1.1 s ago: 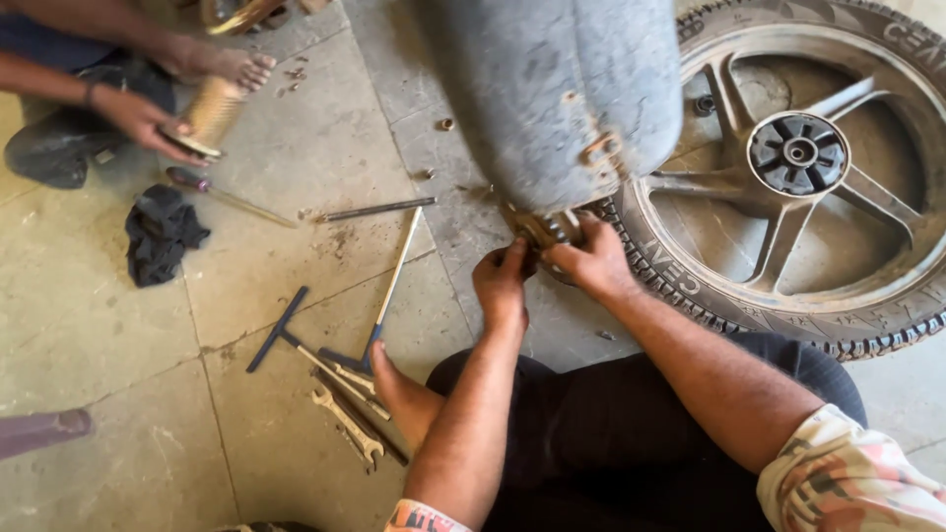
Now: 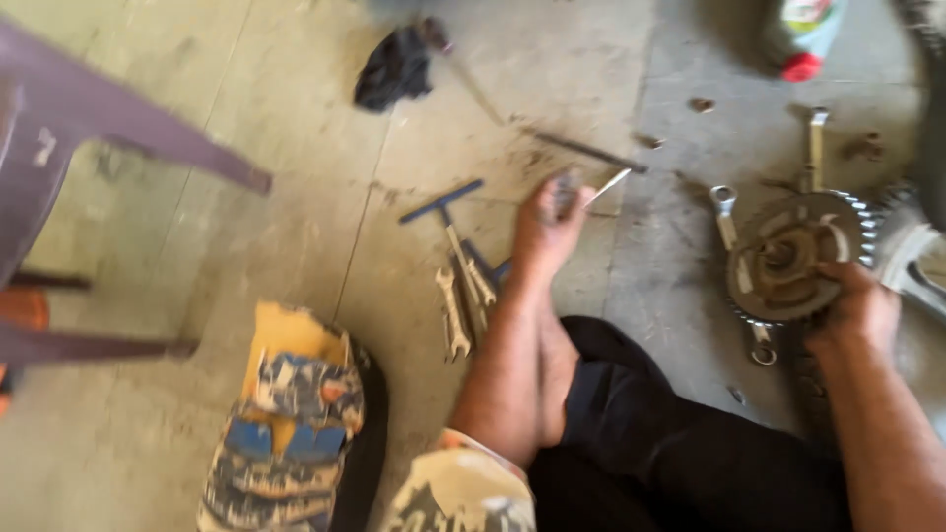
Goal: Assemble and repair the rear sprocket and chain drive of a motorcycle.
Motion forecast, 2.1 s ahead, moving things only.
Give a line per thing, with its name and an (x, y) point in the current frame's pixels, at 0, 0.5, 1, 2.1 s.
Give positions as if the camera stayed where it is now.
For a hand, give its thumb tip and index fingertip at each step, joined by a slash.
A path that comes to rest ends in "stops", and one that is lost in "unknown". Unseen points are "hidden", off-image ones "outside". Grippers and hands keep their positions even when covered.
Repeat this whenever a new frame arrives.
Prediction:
toothed rear sprocket with hub: (798, 257) (760, 265) (783, 272) (763, 163)
blue T-handle socket wrench: (452, 232) (452, 232) (361, 227) (335, 215)
blue T-handle wrench with long silver shaft: (596, 195) (596, 195) (434, 204) (405, 188)
bunch of open-ended spanners: (455, 312) (444, 304) (380, 292) (372, 256)
left hand: (588, 191)/(573, 175) (519, 287)/(508, 254) (435, 269)/(425, 245) (456, 351)/(425, 324)
right hand: (827, 266)/(835, 248) (795, 270)/(802, 263) (820, 283)/(818, 279) (823, 153)/(822, 146)

